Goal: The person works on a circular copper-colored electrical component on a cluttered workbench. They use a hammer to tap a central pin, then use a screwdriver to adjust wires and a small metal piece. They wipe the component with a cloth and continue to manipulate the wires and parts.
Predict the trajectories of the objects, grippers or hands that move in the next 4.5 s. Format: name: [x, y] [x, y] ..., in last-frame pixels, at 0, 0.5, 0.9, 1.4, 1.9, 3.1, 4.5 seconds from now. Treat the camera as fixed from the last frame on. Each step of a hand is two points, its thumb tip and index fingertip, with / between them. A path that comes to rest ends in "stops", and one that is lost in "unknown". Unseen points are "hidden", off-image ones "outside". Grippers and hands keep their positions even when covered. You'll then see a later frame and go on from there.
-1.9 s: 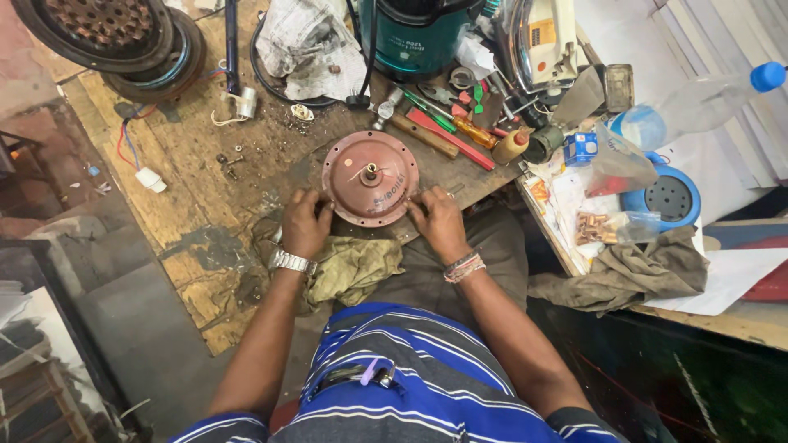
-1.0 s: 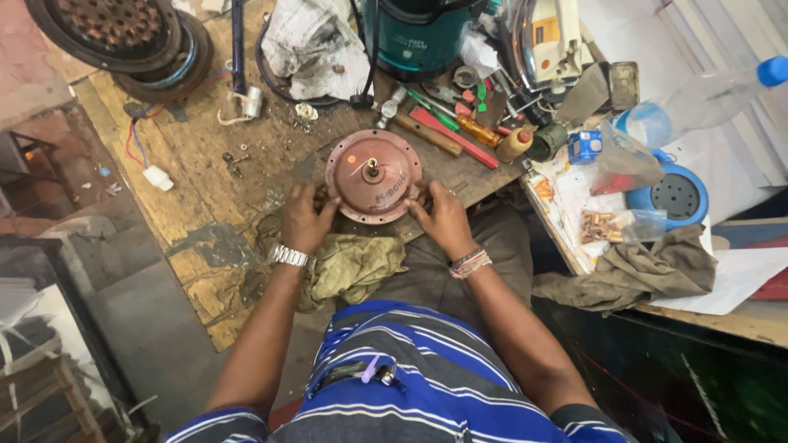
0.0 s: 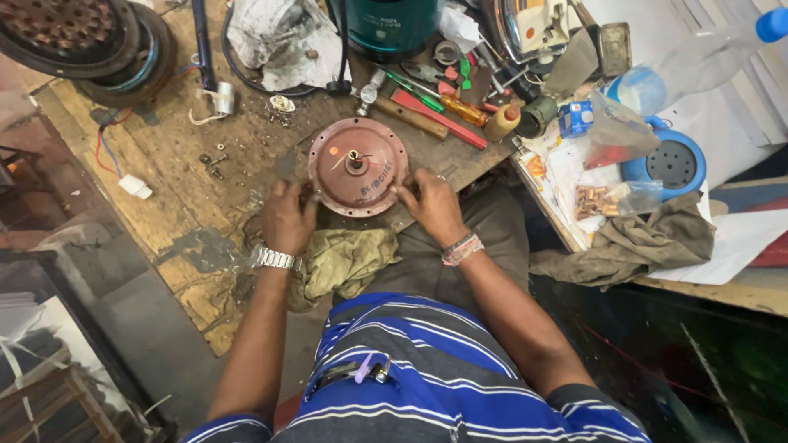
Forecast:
round copper-colored fan motor housing: [357, 167] [332, 190] [332, 190] [332, 190] [332, 190] [363, 160] [361, 159]
small metal screw: [214, 171] [214, 171] [248, 185] [302, 206] [372, 233] hidden hidden
left hand: [316, 197]/[309, 188] [267, 197]/[253, 174] [214, 181]/[199, 169] [266, 247]/[263, 228] [374, 239]/[375, 228] [375, 165]/[357, 122] [375, 165]/[356, 122]
right hand: [398, 192]/[410, 186] [395, 199]/[417, 197] [391, 228]/[404, 223] [372, 252]/[372, 238] [380, 253]/[368, 229] [395, 136]/[391, 125] [392, 137]/[390, 125]

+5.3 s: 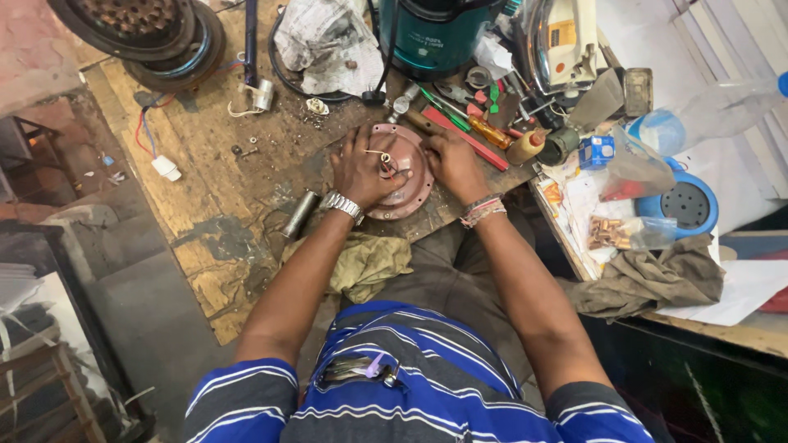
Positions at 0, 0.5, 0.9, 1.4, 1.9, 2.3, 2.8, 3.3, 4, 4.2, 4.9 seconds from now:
orange-handled screwdriver: [479, 126] [479, 126] [479, 126] [479, 126] [486, 122] [494, 118] [508, 110] [483, 142] [452, 154] [460, 129] [447, 120]
right hand: [424, 154]/[424, 140] [424, 154]/[432, 147] [422, 148]/[434, 140] [417, 145]/[435, 136] [461, 122]/[470, 121] [476, 116]/[479, 101] [515, 118]/[537, 93] [494, 146]/[522, 102] [459, 159]/[455, 118] [448, 134]/[462, 92] [443, 127]/[438, 81]

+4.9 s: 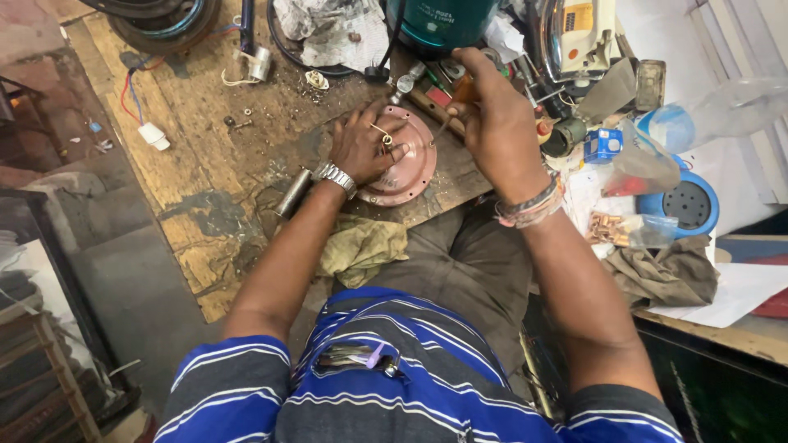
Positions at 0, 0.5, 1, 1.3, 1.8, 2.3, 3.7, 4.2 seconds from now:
round copper-colored fan motor housing: [394, 155] [393, 159] [394, 168] [393, 163] [400, 162] [404, 159] [404, 167] [408, 167]
orange-handled screwdriver: [461, 98] [460, 107] [461, 116] [462, 121] [486, 144] [492, 136] [468, 118] hidden
left hand: [406, 153]/[402, 123] [406, 158]/[405, 119] [404, 158]/[402, 127] [402, 156]/[395, 122] [413, 151]/[395, 98] [407, 145]/[398, 100] [417, 164]/[405, 116] [419, 160]/[408, 114]
right hand: [455, 106]/[454, 54] [466, 84]/[457, 98] [468, 67]/[455, 71] [498, 66]/[482, 86] [532, 102]/[511, 116] [539, 97]/[516, 107] [469, 95]/[474, 111] [482, 64]/[465, 89]

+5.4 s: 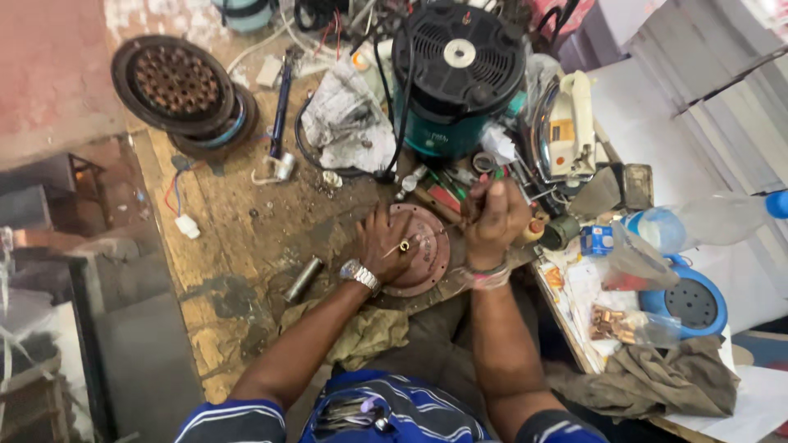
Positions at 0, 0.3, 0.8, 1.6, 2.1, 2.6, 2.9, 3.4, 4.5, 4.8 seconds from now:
round copper-colored fan motor housing: [409, 251] [409, 244] [405, 239] [411, 239] [417, 246] [413, 254] [416, 253] [414, 251] [412, 270] [413, 264]
orange-handled screwdriver: [472, 212] [477, 223] [488, 243] [476, 223] [467, 225] [468, 220] [468, 225] [473, 225] [470, 243] [480, 247]
left hand: [418, 241]/[408, 210] [418, 229]/[401, 200] [415, 234]/[409, 192] [417, 226]/[401, 197] [426, 245]/[417, 203] [425, 250]/[412, 215] [425, 251]/[414, 216] [423, 254]/[413, 216] [424, 267]/[406, 228] [427, 260]/[397, 215]
right hand: [494, 188]/[473, 199] [489, 175]/[481, 187] [526, 217]/[518, 227] [496, 203]/[489, 196] [465, 229]/[459, 232] [488, 190]/[470, 199] [484, 197]/[464, 200] [484, 216]/[464, 224] [499, 213]/[496, 222] [493, 199]/[487, 206]

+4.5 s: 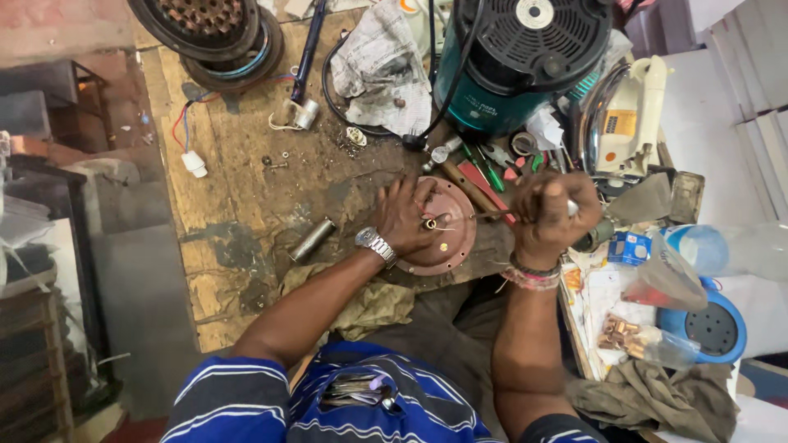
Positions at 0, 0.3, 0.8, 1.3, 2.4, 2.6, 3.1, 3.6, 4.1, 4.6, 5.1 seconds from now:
round copper-colored fan motor housing: [433, 226] [435, 220] [432, 208] [432, 203] [426, 210] stops
orange-handled screwdriver: [517, 213] [528, 220] [547, 231] [532, 204] [496, 189] [494, 190] [524, 199] [529, 187] [514, 185] [506, 227] [512, 190]
left hand: [446, 226]/[434, 182] [451, 219]/[428, 166] [452, 208]/[454, 153] [445, 197]/[439, 157] [439, 215]/[454, 183] [435, 219]/[454, 190] [441, 205]/[451, 171] [442, 203]/[443, 166] [439, 201]/[432, 160] [443, 207]/[442, 166] [437, 207]/[436, 170]
right hand: [561, 187]/[551, 196] [557, 170]/[545, 176] [600, 211]/[585, 222] [573, 183]/[557, 192] [497, 178]/[477, 178] [495, 200]/[473, 201] [575, 179]/[553, 178] [547, 185]/[533, 185] [552, 155]/[538, 165] [523, 228]/[506, 224] [543, 169]/[526, 178]

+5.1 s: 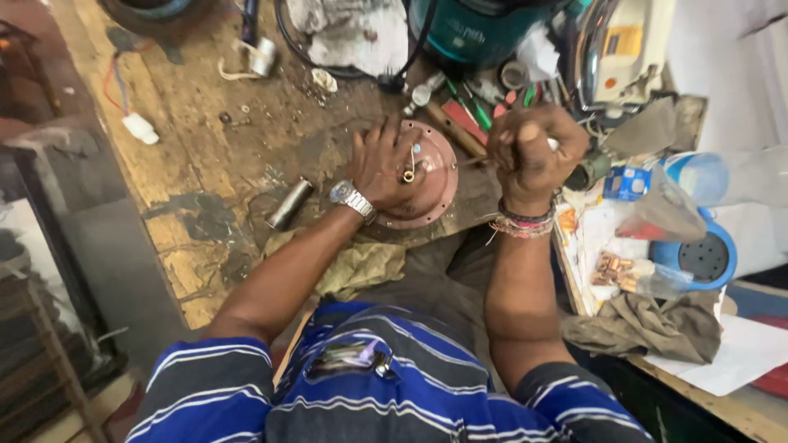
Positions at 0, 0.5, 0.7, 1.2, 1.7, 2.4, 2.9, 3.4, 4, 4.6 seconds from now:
round copper-colored fan motor housing: [412, 176] [408, 173] [409, 170] [401, 177] [414, 188] [504, 318] [479, 308] [409, 230] [388, 172] [388, 171]
orange-handled screwdriver: [499, 155] [518, 157] [538, 189] [484, 229] [478, 182] hidden hidden [470, 190] [466, 170] [437, 136]
left hand: [421, 172]/[417, 130] [419, 166]/[404, 117] [421, 174]/[401, 117] [401, 205]/[382, 163] [456, 129]/[447, 148] [467, 107]/[466, 189] [525, 126]/[493, 187] [436, 124]/[407, 162] [429, 145]/[405, 152] [419, 172]/[401, 113]
right hand: [533, 128]/[514, 139] [588, 110]/[564, 121] [579, 195]/[580, 202] [497, 262]/[503, 249] [477, 210]/[476, 192] [480, 218]/[456, 190] [437, 233]/[419, 237] [455, 222]/[450, 229] [479, 185]/[482, 176] [457, 124]/[461, 109]

